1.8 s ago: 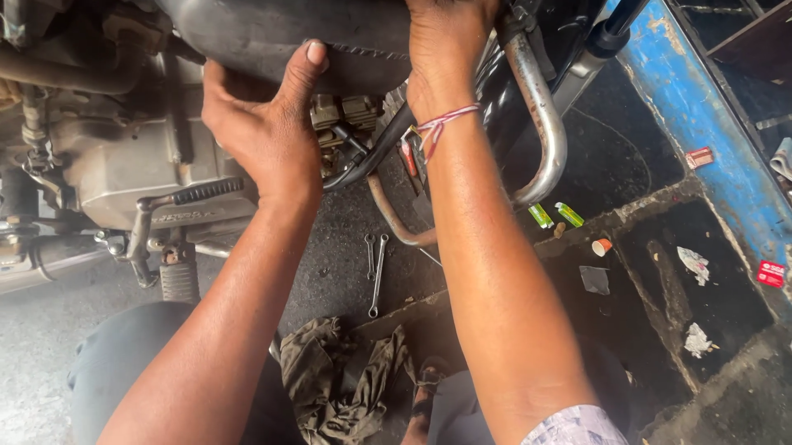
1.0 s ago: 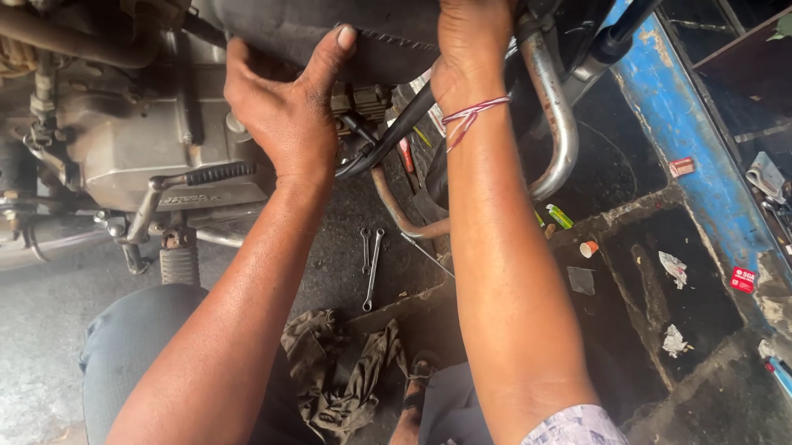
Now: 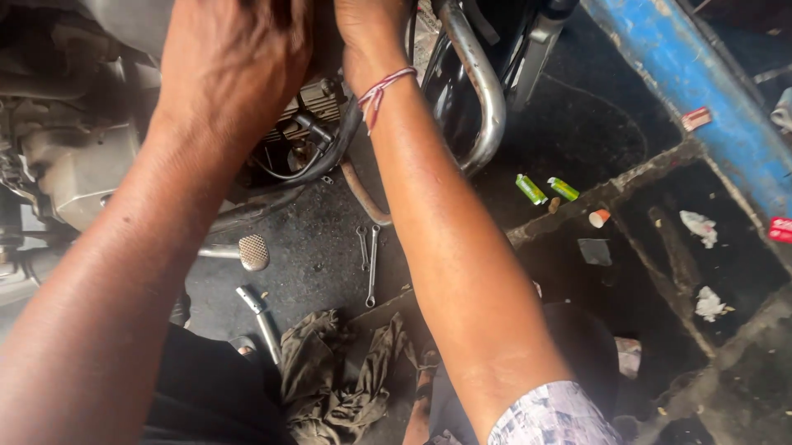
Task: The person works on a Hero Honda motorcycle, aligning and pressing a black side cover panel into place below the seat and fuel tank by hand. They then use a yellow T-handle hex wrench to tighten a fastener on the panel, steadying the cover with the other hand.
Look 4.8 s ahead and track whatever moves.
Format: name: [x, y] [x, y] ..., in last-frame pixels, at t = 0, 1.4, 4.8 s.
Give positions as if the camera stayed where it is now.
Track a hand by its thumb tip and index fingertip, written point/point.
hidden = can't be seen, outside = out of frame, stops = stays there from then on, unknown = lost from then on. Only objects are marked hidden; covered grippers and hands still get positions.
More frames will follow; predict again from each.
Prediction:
black plastic side cover: [291, 31] [313, 27] [307, 69]
left hand: [285, 19]/outside [321, 82]/outside [306, 111]/[309, 5]

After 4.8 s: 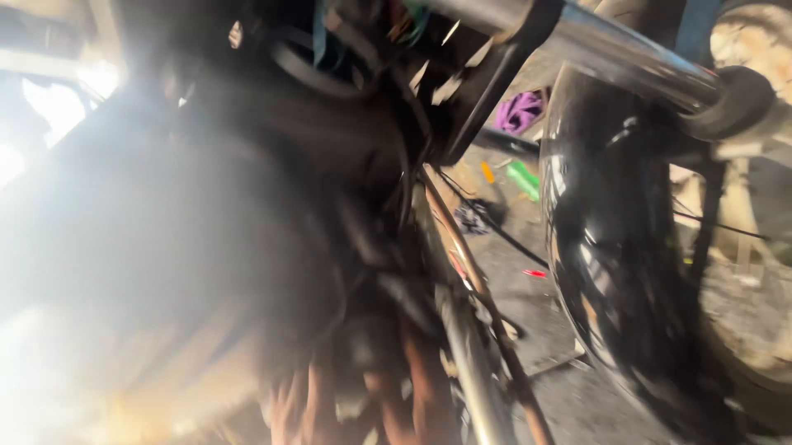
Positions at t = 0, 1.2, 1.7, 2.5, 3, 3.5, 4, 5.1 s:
black plastic side cover: [346, 396] [323, 396] [325, 388] [320, 388] [321, 389] [318, 389] [313, 396] [309, 400]
left hand: [368, 420]/[326, 355] [338, 422]/[302, 379] [331, 413]/[307, 371] [346, 404]/[304, 359] [347, 409]/[311, 365] [341, 413]/[300, 369] [325, 412]/[297, 369] [328, 406]/[301, 367]

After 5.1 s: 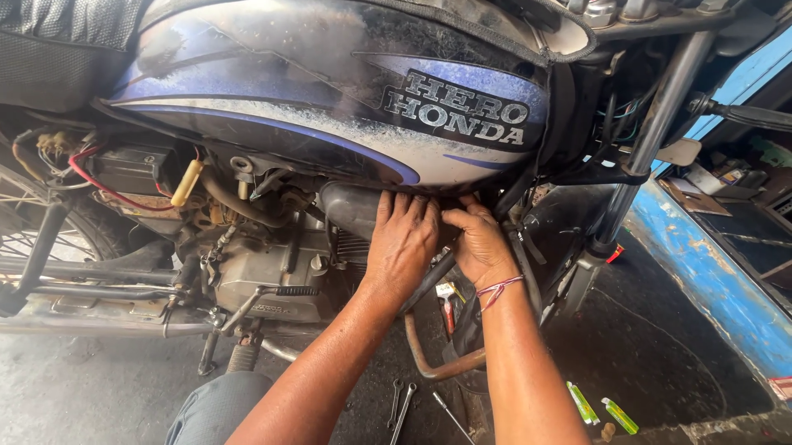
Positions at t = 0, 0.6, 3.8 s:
black plastic side cover: [384, 216] [384, 215] [399, 213]
yellow T-handle wrench: [459, 425] [459, 425] [514, 362]
left hand: [431, 227]/[431, 195] [423, 231]/[432, 197] [409, 239]/[430, 196]
right hand: [446, 216]/[443, 188] [448, 214]/[445, 190] outside/[550, 414]

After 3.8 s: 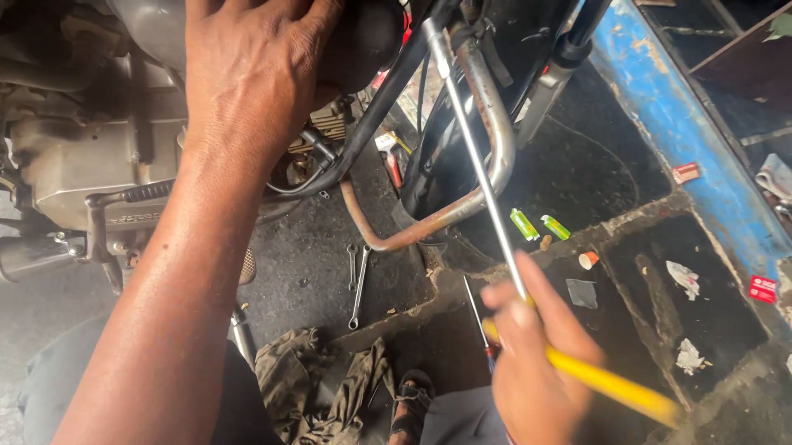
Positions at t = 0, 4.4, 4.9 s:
yellow T-handle wrench: [505, 247] [437, 204] [428, 191]
right hand: [523, 315]/[526, 270] [429, 221]/[432, 185] [430, 227]/[429, 193]

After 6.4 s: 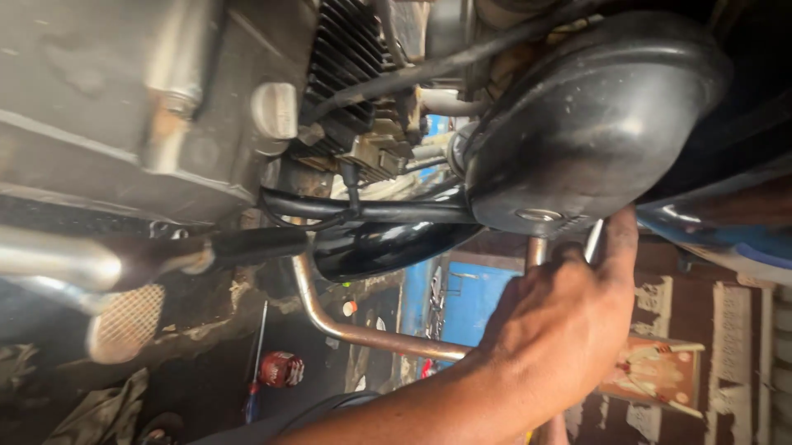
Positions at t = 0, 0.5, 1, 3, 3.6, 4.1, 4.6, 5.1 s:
yellow T-handle wrench: [593, 241] [542, 401] [551, 370] [539, 388] [559, 411] [588, 435] [590, 423] [568, 415]
left hand: [594, 302]/[608, 205] [565, 311]/[567, 293] [581, 293]/[576, 233] [602, 267]/[596, 233] [615, 269]/[628, 268] [768, 281]/[740, 221] [735, 239]/[687, 226] [646, 305]/[625, 304]

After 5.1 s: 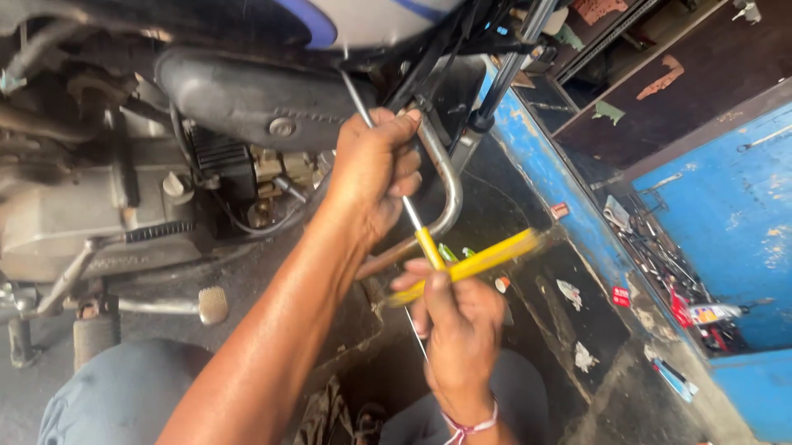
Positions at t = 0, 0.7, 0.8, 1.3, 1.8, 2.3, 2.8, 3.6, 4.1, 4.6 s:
yellow T-handle wrench: [413, 216] [415, 206] [407, 202] [403, 202] [408, 184] [405, 187] [408, 197] [414, 196] [416, 194] [403, 188]
left hand: [404, 112]/[393, 123] [413, 121]/[391, 112] [408, 116]/[382, 105] [401, 113]/[375, 100] [401, 91]/[381, 80] [404, 104]/[378, 94] [405, 102]/[383, 91] [407, 99]/[388, 87] [406, 100]/[389, 89] [395, 90]/[382, 85]
right hand: [434, 273]/[418, 264] [431, 263]/[424, 250] [428, 271]/[437, 256] [414, 266]/[441, 234] [453, 238]/[411, 240] [450, 240]/[433, 226] [455, 260]/[439, 264] [463, 262]/[448, 270] [437, 266]/[448, 251] [443, 247]/[406, 243]

